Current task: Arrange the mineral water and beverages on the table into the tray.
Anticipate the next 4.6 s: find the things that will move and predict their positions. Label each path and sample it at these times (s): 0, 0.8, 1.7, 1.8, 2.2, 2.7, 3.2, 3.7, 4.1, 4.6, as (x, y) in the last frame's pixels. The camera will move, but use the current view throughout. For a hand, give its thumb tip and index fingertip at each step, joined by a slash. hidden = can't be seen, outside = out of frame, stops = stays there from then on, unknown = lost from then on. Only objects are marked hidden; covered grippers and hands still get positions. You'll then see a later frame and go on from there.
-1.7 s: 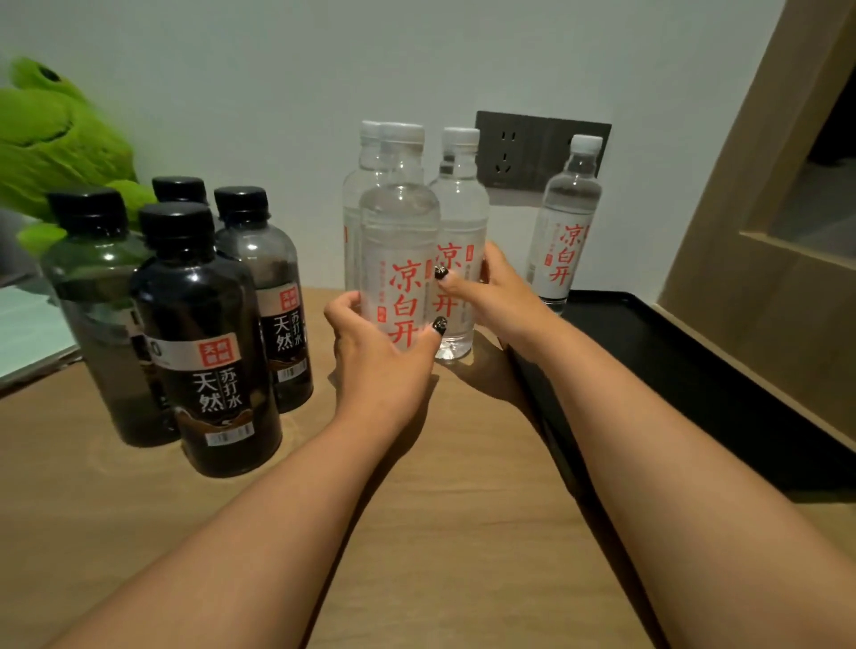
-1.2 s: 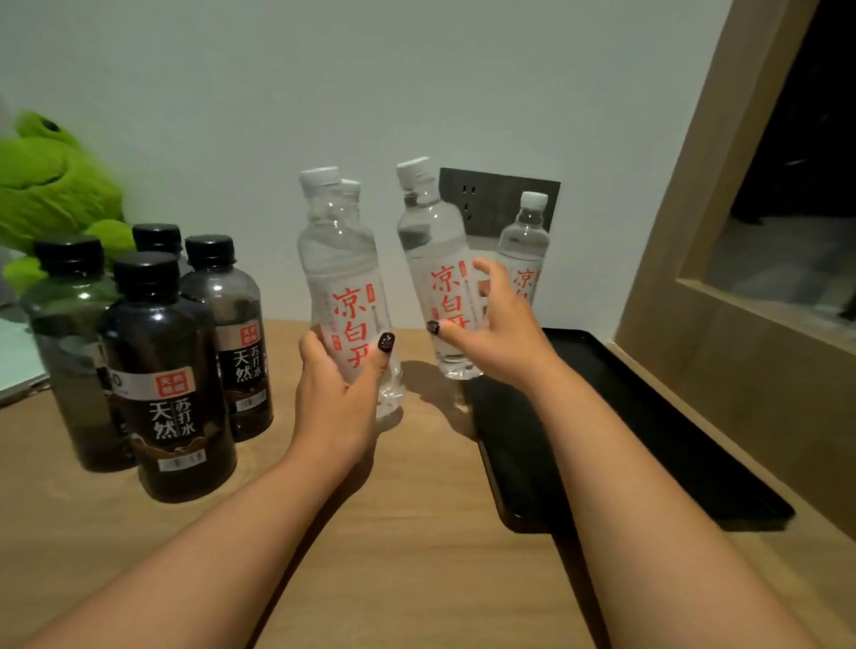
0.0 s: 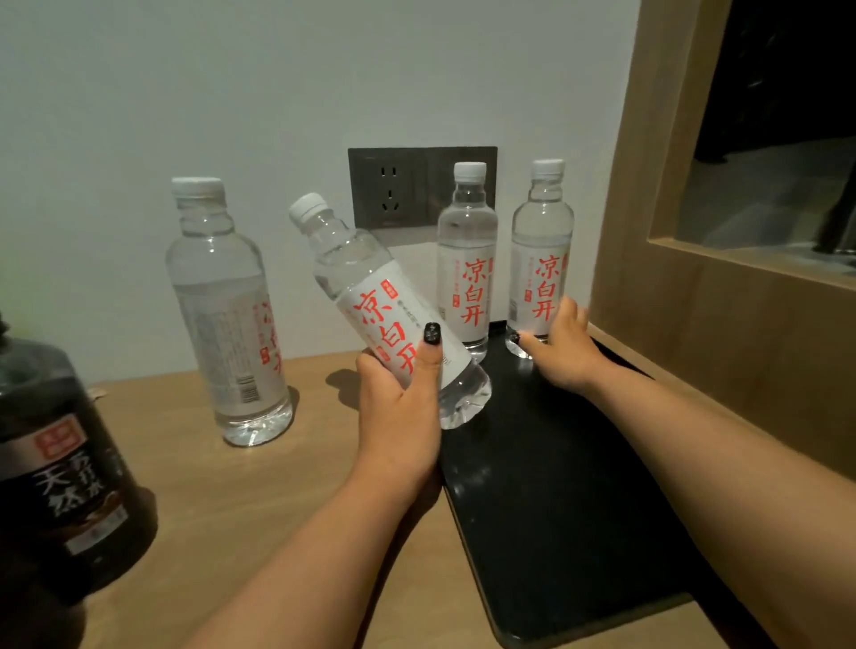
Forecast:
clear water bottle with white cap: (395, 316) (436, 309) (482, 303) (481, 297) (493, 285) (490, 280) (492, 281) stops
left hand: (441, 331)/(409, 338) (477, 352)/(430, 326) (516, 365)/(455, 335) (525, 353)/(458, 330) (529, 382)/(476, 326) (521, 374)/(471, 329) (516, 369)/(447, 305) (287, 441)/(250, 351) (163, 499)/(130, 425) (147, 489)/(138, 402)
right hand: (519, 336)/(548, 298) (515, 332)/(587, 293) (550, 319)/(533, 311) (559, 322)/(547, 302) (511, 357)/(505, 337) (536, 369)/(503, 317) (536, 381)/(507, 318) (446, 367)/(452, 284) (296, 397)/(344, 342) (288, 386)/(308, 337)

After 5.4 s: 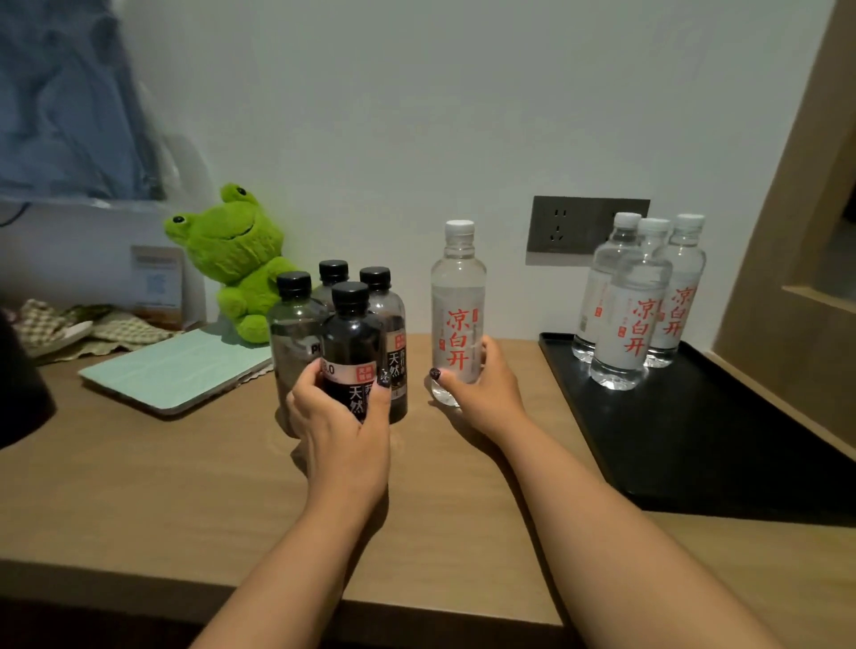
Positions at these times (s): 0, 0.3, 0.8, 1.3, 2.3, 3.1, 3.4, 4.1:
clear water bottle with white cap: (457, 313) (479, 334) (513, 319) (734, 311) (696, 305) (695, 304) (696, 305) (708, 300)
dark soda water bottle with black cap: (353, 368) (388, 379) (427, 404) (543, 368) (541, 338) (546, 338) (546, 340) (621, 334)
left hand: (378, 384)/(318, 361) (418, 408)/(359, 366) (465, 475)/(430, 399) (581, 433)/(541, 366) (575, 386)/(540, 337) (577, 397)/(546, 345) (571, 407)/(545, 345) (633, 407)/(611, 346)
right hand: (434, 372)/(461, 339) (451, 403)/(490, 357) (481, 399)/(528, 339) (684, 372)/(732, 337) (667, 363)/(711, 331) (667, 365)/(696, 339) (666, 367)/(698, 340) (596, 354)/(619, 304)

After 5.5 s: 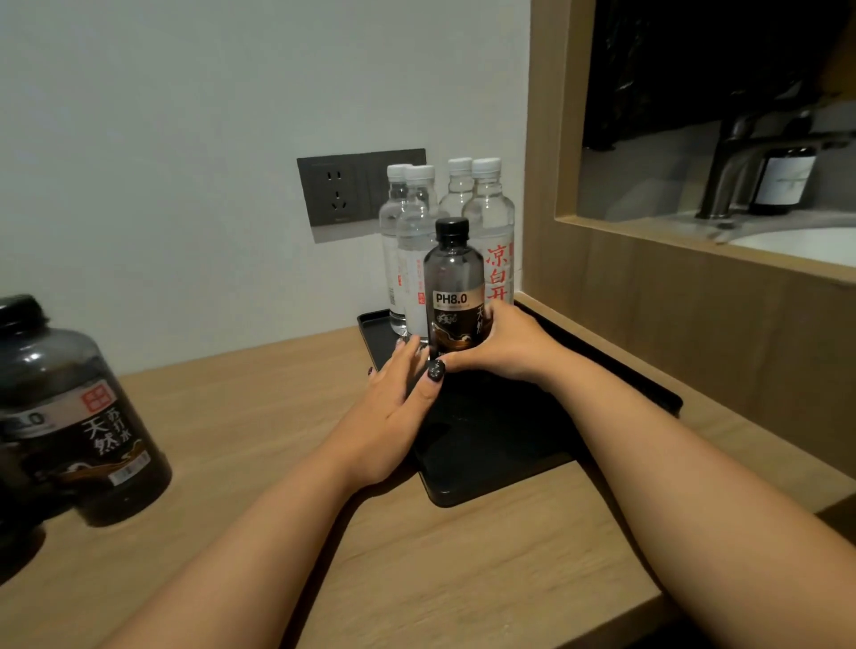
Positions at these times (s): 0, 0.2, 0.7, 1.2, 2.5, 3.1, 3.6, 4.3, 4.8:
dark soda water bottle with black cap: (74, 415) (74, 415) (74, 415) (75, 407) (179, 428) (277, 369) (549, 294) (520, 284) (528, 271)
dark soda water bottle with black cap: outside outside outside outside (75, 461) (170, 440) (331, 364) (339, 343) (344, 341)
left hand: (439, 368)/(421, 325) (429, 361)/(407, 319) (227, 438)/(237, 395) outside (107, 566)/(58, 478) (208, 513)/(151, 439) (376, 409)/(333, 356) (374, 392)/(339, 341) (380, 392)/(343, 340)
right hand: (435, 363)/(458, 322) (433, 364)/(471, 311) (276, 474)/(303, 361) (62, 489)/(140, 368) (146, 546)/(203, 400) (245, 485)/(287, 360) (527, 345)/(553, 287) (508, 343)/(531, 298) (534, 275)/(556, 245)

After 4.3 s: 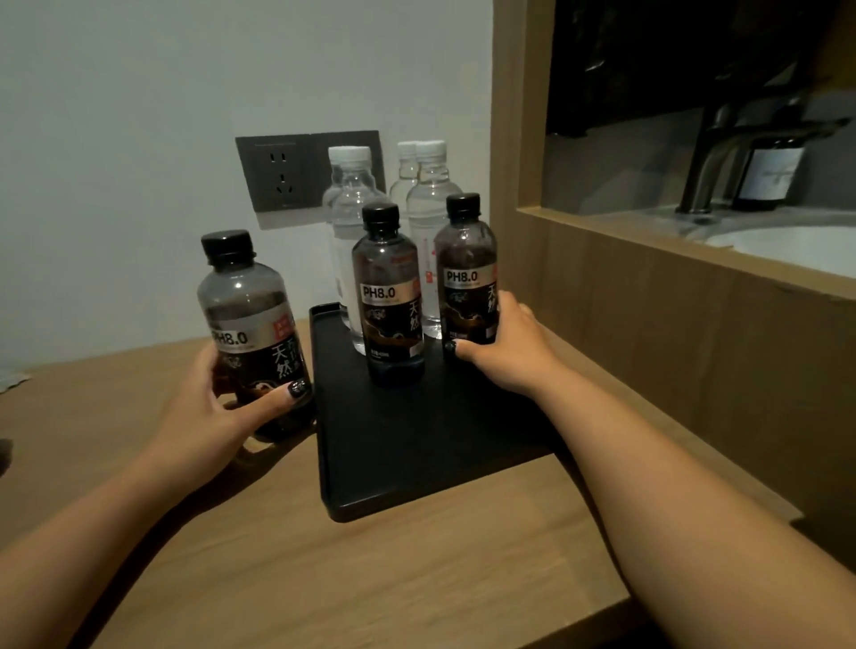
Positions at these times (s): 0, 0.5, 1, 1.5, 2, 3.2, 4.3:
dark soda water bottle with black cap: (389, 294) (389, 294) (389, 295) (368, 286) stops
dark soda water bottle with black cap: (468, 278) (456, 264) stops
dark soda water bottle with black cap: (257, 337) (256, 336) (256, 334) (251, 343) (404, 316) (409, 320) (400, 320)
left hand: (292, 391)/(263, 335) (296, 391)/(266, 334) (299, 383)/(265, 329) (289, 412)/(254, 344) (447, 401)/(400, 330) (443, 387)/(381, 326) outside
right hand: (452, 342)/(482, 294) (463, 269)/(489, 237) (370, 349)/(420, 284) (389, 329)/(430, 277) (436, 285)/(414, 317) (453, 292)/(428, 310) outside/(9, 471)

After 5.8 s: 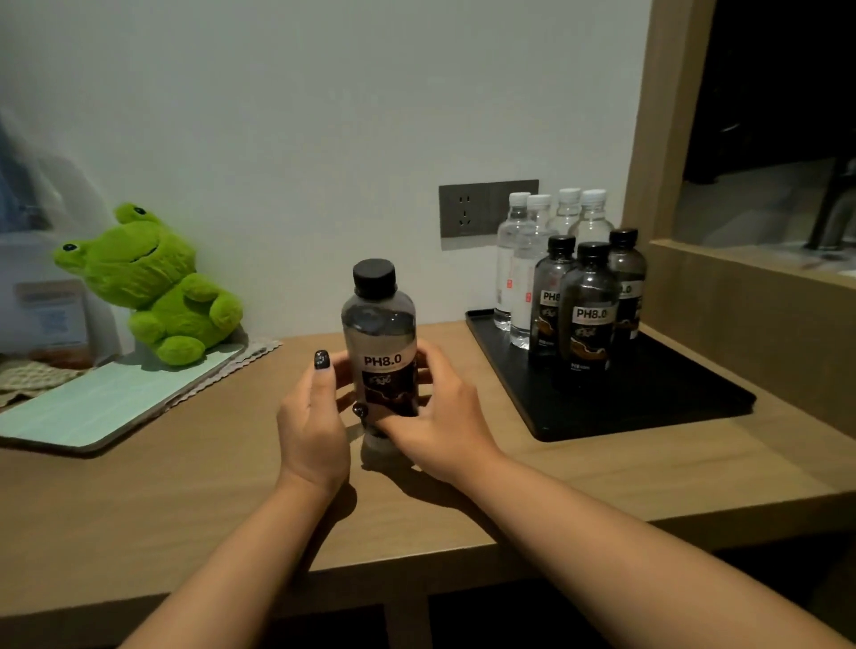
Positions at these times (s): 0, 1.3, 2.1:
dark soda water bottle with black cap: (383, 355) (648, 308) (650, 307)
left hand: (326, 362)/(360, 352) (608, 366)/(562, 321) (608, 370)/(562, 330)
right hand: (369, 411)/(393, 342) (623, 344)/(652, 311) (626, 351)/(656, 314)

